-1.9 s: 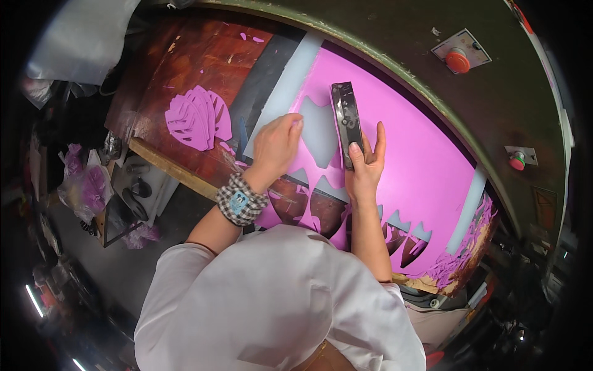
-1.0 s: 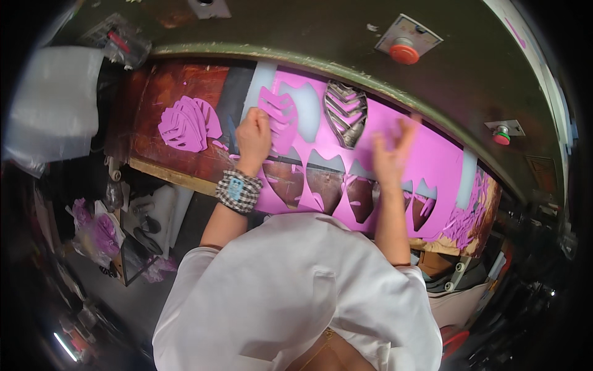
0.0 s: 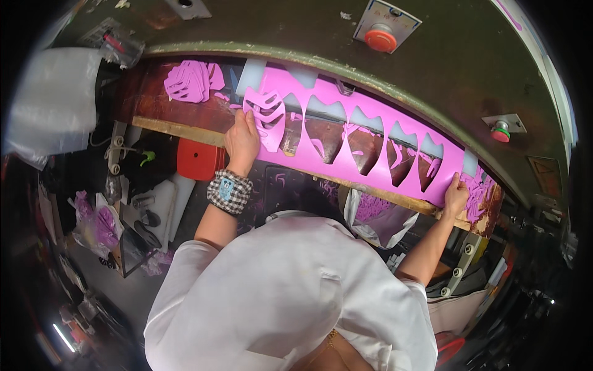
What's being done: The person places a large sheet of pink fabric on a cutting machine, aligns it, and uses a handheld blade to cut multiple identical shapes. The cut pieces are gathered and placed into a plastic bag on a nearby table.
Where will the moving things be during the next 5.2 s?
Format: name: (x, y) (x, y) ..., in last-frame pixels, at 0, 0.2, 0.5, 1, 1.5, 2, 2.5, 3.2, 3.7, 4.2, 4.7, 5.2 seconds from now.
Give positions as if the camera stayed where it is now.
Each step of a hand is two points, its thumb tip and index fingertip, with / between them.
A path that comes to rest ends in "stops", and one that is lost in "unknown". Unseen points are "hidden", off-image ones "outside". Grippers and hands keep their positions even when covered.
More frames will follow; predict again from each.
metal cutting die: (346, 88) (346, 88) (346, 88) (357, 81) (390, 83) (379, 80) (379, 80) (379, 80) (388, 79) (397, 82) (413, 88) (409, 101)
large pink fabric sheet: (347, 130) (358, 119) (373, 34) (373, 34) (373, 34) (373, 34) (373, 130) (380, 111) (385, 54) (385, 54) (385, 54) (373, 113)
sliding wooden press table: (171, 107) (169, 100) (187, 52) (187, 52) (187, 52) (187, 51) (178, 111) (180, 96) (216, 13) (216, 13) (216, 13) (170, 94)
slotted pink fabric cutouts: (266, 118) (257, 124) (262, 82) (334, 70) (332, 75) (287, 94) (253, 117) (247, 122) (331, 77) (384, 76) (311, 82) (242, 116)
left hand: (250, 114)/(246, 118) (242, 116)/(242, 123) (248, 75)/(254, 86) (326, 57)/(323, 71) (316, 67)/(307, 74) (269, 84)/(269, 85) (240, 118)/(237, 118) (231, 119)/(232, 120) (315, 68)/(322, 76) (386, 71)/(379, 75) (296, 73)/(297, 79) (228, 109)/(228, 112)
right hand: (456, 175)/(454, 185) (459, 185)/(457, 194) (364, 96)/(392, 75) (364, 81)/(385, 70) (386, 90)/(412, 78) (393, 98)/(430, 88) (474, 123)/(504, 155) (424, 168)/(430, 164) (383, 94)/(413, 85) (404, 93)/(417, 90) (401, 104)/(439, 91) (483, 88)/(518, 119)

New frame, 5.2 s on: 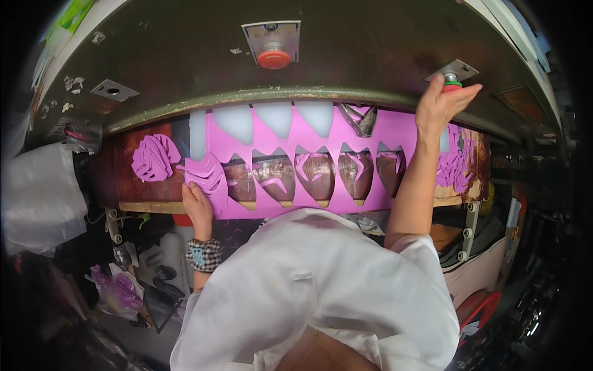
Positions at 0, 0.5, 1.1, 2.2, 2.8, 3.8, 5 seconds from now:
metal cutting die: (358, 119) (358, 119) (358, 119) (358, 119) (358, 119) (329, 42) (445, 132)
large pink fabric sheet: (315, 153) (314, 174) (298, 152) (286, 68) (286, 68) (286, 68) (328, 54)
sliding wooden press table: (139, 184) (152, 188) (136, 184) (120, 115) stops
slotted pink fabric cutouts: (207, 181) (208, 168) (224, 180) (245, 117) (276, 112) (147, 132) hidden
left hand: (193, 180)/(194, 181) (196, 178)/(193, 178) (204, 180)/(204, 179) (221, 109)/(224, 102) (245, 80)/(254, 72) (132, 133)/(119, 135) (394, 63)/(389, 72)
right hand: (427, 75)/(476, 91) (407, 148)/(442, 145) (389, 175)/(394, 170) (308, 81)/(311, 84) (268, 77)/(287, 76) (331, 63)/(352, 36) (449, 148)/(436, 134)

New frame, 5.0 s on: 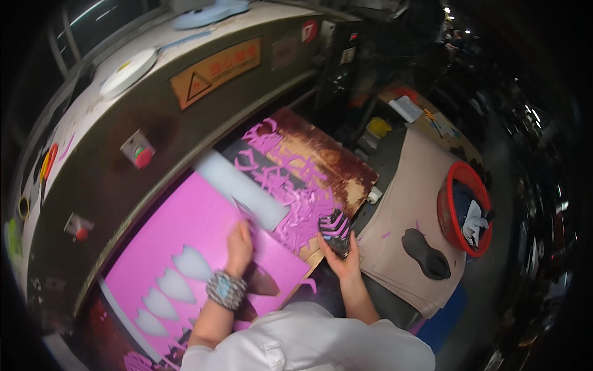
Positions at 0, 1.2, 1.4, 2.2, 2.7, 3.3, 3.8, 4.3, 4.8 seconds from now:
metal cutting die: (335, 230) (185, 220) (185, 220) (185, 220) (201, 241) (242, 224) (288, 209) (333, 198) (198, 244)
large pink fabric sheet: (199, 255) (213, 273) (213, 284) (202, 283) (200, 285) (200, 285) (200, 285) (200, 285) (179, 280)
sliding wooden press table: (320, 162) (108, 334) (128, 366) (133, 361) (110, 341) stops
slotted pink fabric cutouts: (243, 215) (171, 334) (166, 331) (162, 342) (140, 330) (240, 229) (177, 281) (128, 347) (121, 357)
left hand: (245, 224)/(251, 229) (167, 341)/(165, 340) (163, 337)/(160, 336) (159, 348)/(161, 346) (138, 334)/(147, 333) (244, 236)/(241, 240) (171, 288)/(181, 284) (124, 355)/(123, 352) (148, 335)/(142, 333)
right hand: (352, 230)/(334, 224) (215, 195)/(231, 159) (190, 174)/(219, 136) (269, 218)/(276, 216) (228, 247)/(225, 210) (271, 236)/(285, 206) (314, 198)/(300, 198) (328, 190)/(325, 191) (211, 249)/(214, 216)

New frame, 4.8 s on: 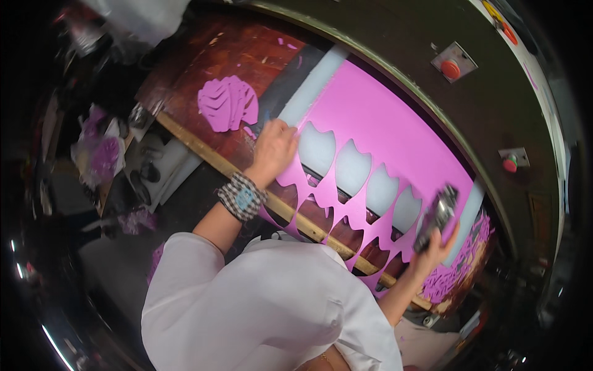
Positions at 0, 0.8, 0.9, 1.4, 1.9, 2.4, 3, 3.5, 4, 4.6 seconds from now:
metal cutting die: (437, 216) (344, 108) (337, 115) (337, 115) (337, 115) (337, 115) (337, 115) (333, 109) (353, 110) (370, 124)
large pink fabric sheet: (375, 167) (381, 169) (379, 175) (366, 196) (358, 206) (377, 166) stops
sliding wooden press table: (222, 60) (222, 60) (230, 63) (204, 100) (201, 115) (235, 48) stops
slotted pink fabric cutouts: hidden hidden hidden hidden hidden hidden hidden hidden (341, 114) (311, 112)
left hand: (288, 133)/(285, 123) (303, 156)/(294, 158) (299, 152)/(292, 154) (284, 167)/(278, 166) (280, 165)/(274, 166) (277, 147)/(276, 145) (332, 130)/(332, 122) (279, 163)/(287, 161) (343, 98)/(340, 105) (300, 100)/(298, 104)
right hand: (434, 231)/(454, 221) (330, 125)/(369, 105) (357, 133)/(396, 125) (487, 225)/(495, 257) (438, 259)/(440, 265) (441, 247)/(447, 250) (334, 147)/(364, 115) (323, 129)/(354, 102) (356, 120)/(382, 115) (356, 140)/(395, 128)

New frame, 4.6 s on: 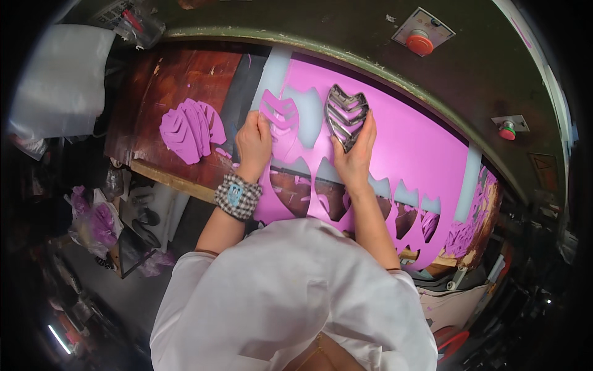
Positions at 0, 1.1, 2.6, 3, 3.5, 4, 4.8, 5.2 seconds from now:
metal cutting die: (346, 115) hidden (343, 208) (325, 205) (325, 205) (325, 205) (323, 267) (327, 272)
large pink fabric sheet: (375, 162) (373, 240) (290, 263) (290, 263) (273, 281) (292, 271) (265, 325) (265, 325)
sliding wooden press table: (176, 83) (473, 274) (152, 208) (148, 209) (148, 241) (156, 270) (149, 246) (149, 246)
slotted pink fabric cutouts: (280, 123) hidden (237, 224) (215, 236) (213, 249) (207, 247) (271, 284) (285, 284)
left hand: (264, 115)/(264, 119) (230, 201)/(224, 195) (227, 225)/(233, 224) (201, 236)/(208, 235) (201, 254)/(198, 252) (199, 256)/(196, 253) (264, 301)/(264, 297) (270, 295)/(270, 289)
right hand: (336, 138)/(373, 112) (439, 257)/(441, 258) (313, 261)/(342, 246) (333, 267)/(363, 267) (383, 310)/(408, 323) (372, 305)/(373, 303) (294, 319)/(318, 305) (304, 320)/(325, 306)

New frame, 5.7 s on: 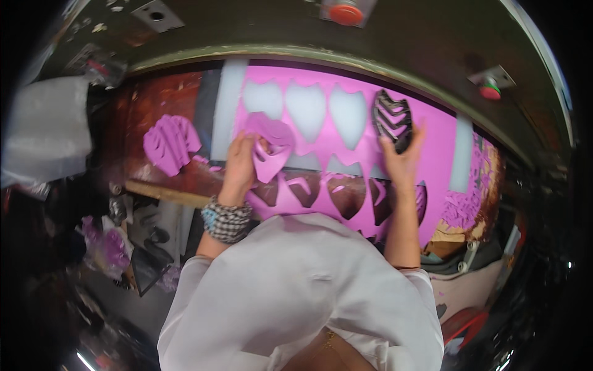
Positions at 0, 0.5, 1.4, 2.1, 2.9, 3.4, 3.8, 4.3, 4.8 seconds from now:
metal cutting die: (393, 119) hidden hidden (396, 152) (396, 152) (414, 143) (447, 145) (473, 156) (461, 147)
large pink fabric sheet: (338, 153) (338, 153) (335, 122) (358, 148) stops
sliding wooden press table: (158, 102) (158, 102) (154, 116) (157, 95) stops
slotted pink fabric cutouts: (269, 146) (220, 107) (213, 165) (279, 191) (161, 160) (178, 150) stops
slotted pink fabric cutout: hidden hidden hidden hidden hidden hidden (410, 126) (386, 128) (377, 130)
left hand: (247, 134)/(257, 140) (192, 116)/(192, 116) (191, 169)/(201, 173) (256, 200)/(272, 183) (146, 165)/(153, 160) (159, 171)/(146, 169) (376, 131)/(375, 117) (381, 116)/(374, 124) (365, 118)/(364, 126)
right hand: (388, 137)/(424, 120) (485, 93)/(504, 107) (384, 156)/(386, 158) (285, 205)/(308, 197) (410, 224)/(410, 225) (404, 154)/(436, 134) (421, 144)/(444, 133) (446, 149)/(460, 139) (425, 154)/(457, 143)

